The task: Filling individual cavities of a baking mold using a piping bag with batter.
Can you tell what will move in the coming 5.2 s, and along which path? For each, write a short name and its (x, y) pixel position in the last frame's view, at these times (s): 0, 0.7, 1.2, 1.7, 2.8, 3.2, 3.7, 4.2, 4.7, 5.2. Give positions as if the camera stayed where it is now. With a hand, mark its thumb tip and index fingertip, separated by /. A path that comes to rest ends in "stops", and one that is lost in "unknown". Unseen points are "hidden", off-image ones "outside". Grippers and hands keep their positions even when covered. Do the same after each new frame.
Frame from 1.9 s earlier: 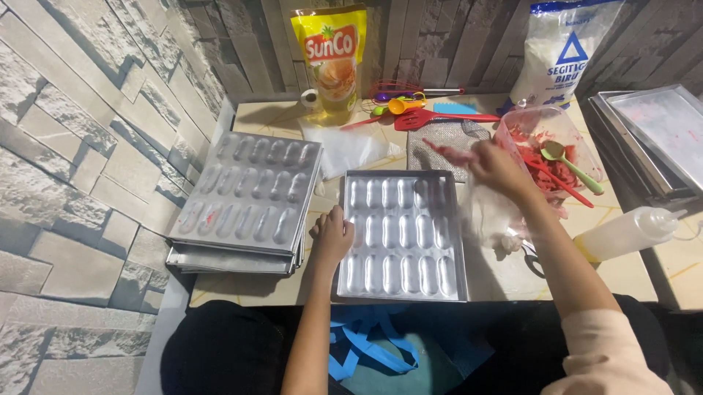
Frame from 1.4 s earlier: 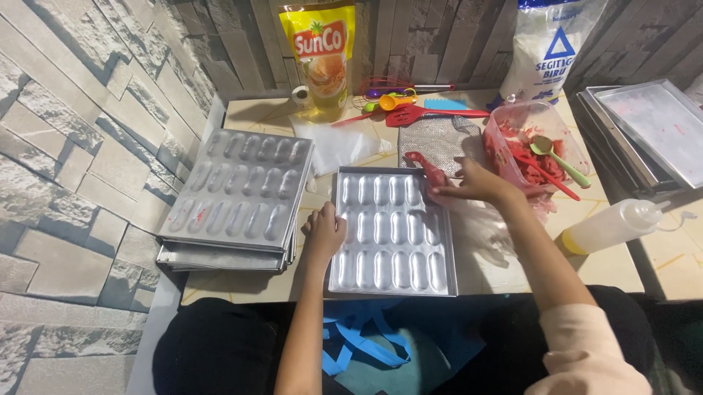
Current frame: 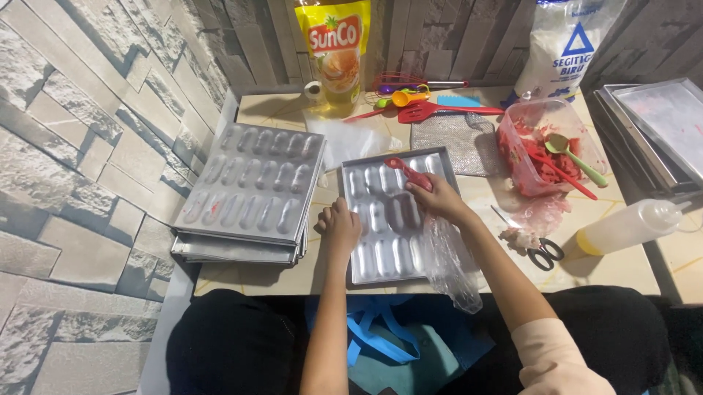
clear piping bag with red batter: (436, 223) (426, 219) (417, 215) (401, 219) (398, 219) (404, 224) (409, 228) (411, 227) (422, 228) (413, 220)
left hand: (349, 215)/(347, 214) (359, 223)/(350, 226) (361, 222)/(351, 220) (359, 220)/(349, 214) (364, 226)/(350, 200) (365, 225)/(352, 200) (365, 222)/(353, 200) (364, 222)/(357, 195) (367, 265)/(362, 205) (382, 258)/(366, 214)
right hand: (404, 187)/(409, 185) (394, 169)/(387, 179) (421, 162)/(405, 184) (387, 167)/(373, 171) (381, 163)/(374, 181) (372, 180)/(372, 184) (376, 174)/(389, 182) (369, 173)/(384, 185) (379, 197)/(398, 191) (371, 180)/(388, 188)

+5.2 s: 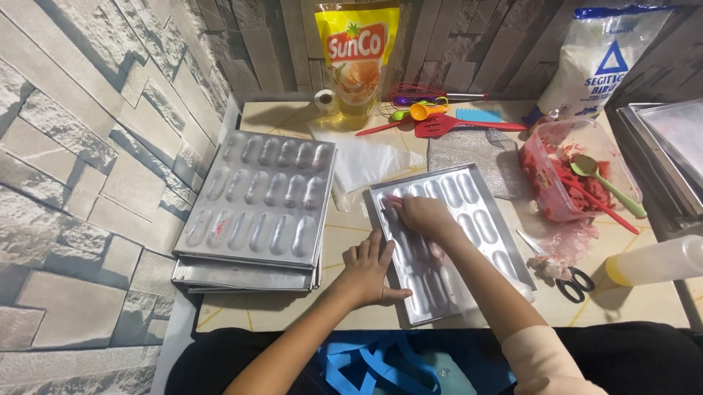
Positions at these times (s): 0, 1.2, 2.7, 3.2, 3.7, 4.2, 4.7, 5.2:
clear piping bag with red batter: (439, 247) (437, 251) (430, 258) (432, 261) (434, 263) stops
left hand: (415, 297)/(392, 243) (401, 297)/(391, 237) (405, 289)/(394, 246) stops
right hand: (394, 202)/(411, 211) (396, 207)/(407, 213) (388, 220)/(403, 226) (386, 220)/(402, 228) (386, 221)/(402, 231) (393, 227)/(406, 233) stops

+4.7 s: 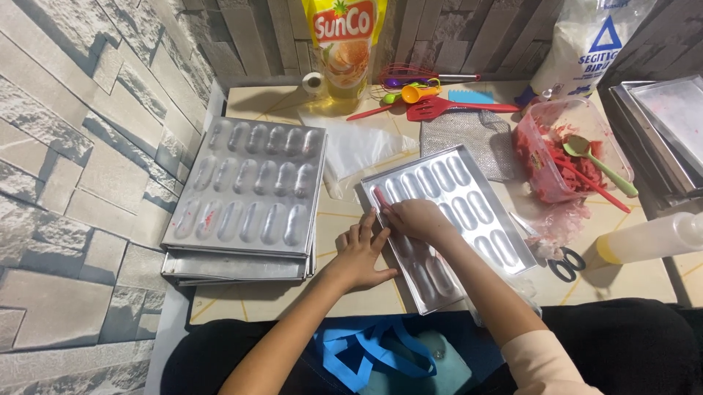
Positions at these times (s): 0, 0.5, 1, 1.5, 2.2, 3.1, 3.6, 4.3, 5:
clear piping bag with red batter: (431, 250) (432, 251) (434, 252) (434, 253) (456, 242) (447, 241) (456, 243) (443, 247) (444, 248)
right hand: (388, 214)/(399, 220) (388, 216)/(401, 221) (389, 217)/(401, 223) (388, 214)/(402, 227) (407, 209)/(413, 206) (397, 192)/(409, 195) (408, 196)/(413, 195) (416, 193)/(423, 197) (419, 192)/(421, 193)

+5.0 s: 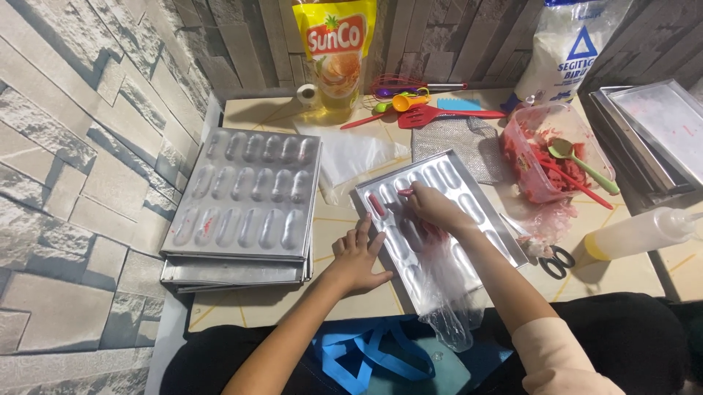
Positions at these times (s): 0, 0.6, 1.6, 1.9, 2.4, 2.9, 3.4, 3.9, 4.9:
clear piping bag with red batter: (438, 250) (439, 253) (441, 245) (441, 246) (447, 239) (463, 240) (479, 247) (485, 247) (490, 248)
right hand: (412, 196)/(414, 197) (407, 200)/(411, 201) (395, 196)/(409, 202) (392, 195)/(407, 204) (395, 198)/(407, 205) (391, 199)/(406, 208) (395, 202)/(409, 211) (397, 204)/(408, 214) (397, 209)/(408, 219)

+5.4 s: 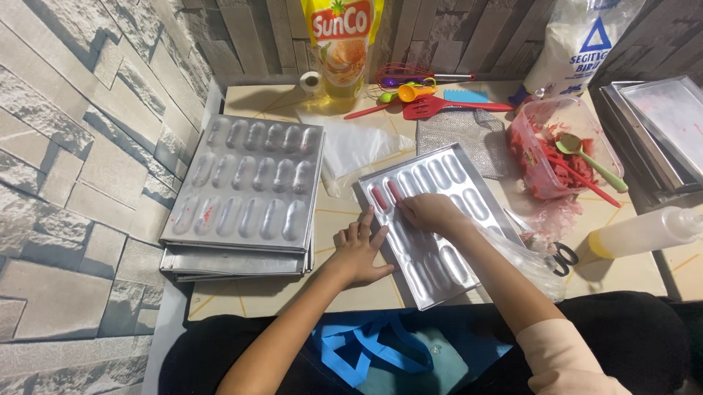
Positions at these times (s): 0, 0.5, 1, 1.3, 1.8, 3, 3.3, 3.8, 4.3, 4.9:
clear piping bag with red batter: (494, 244) (496, 244) (468, 237) (472, 235) (467, 236) (467, 241) (470, 239) (474, 239) stops
right hand: (402, 208)/(413, 215) (404, 206)/(416, 219) (426, 214)/(427, 201) (435, 205)/(446, 194) (439, 198)/(449, 186) (443, 193)/(446, 198) (453, 183)/(445, 195) (449, 196)/(450, 197) (446, 198)/(445, 204) (452, 198)/(444, 200)

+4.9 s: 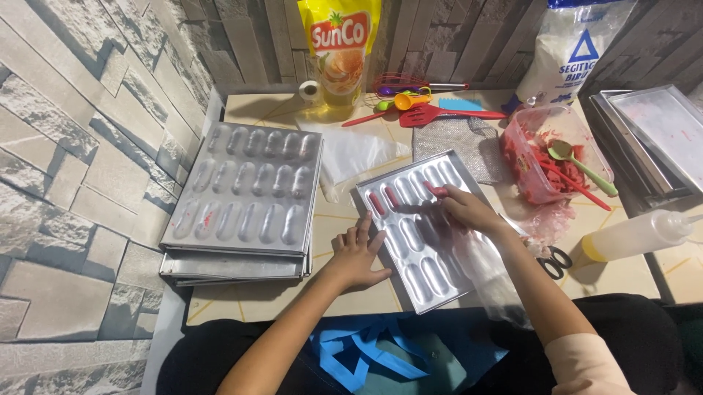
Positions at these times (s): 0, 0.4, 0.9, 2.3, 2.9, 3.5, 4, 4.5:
clear piping bag with red batter: (471, 242) (466, 245) (468, 240) (463, 243) (490, 239) stops
right hand: (447, 202)/(439, 205) (422, 207)/(432, 208) (436, 196)/(440, 204) (422, 203)/(426, 193) (408, 192)/(423, 193) stops

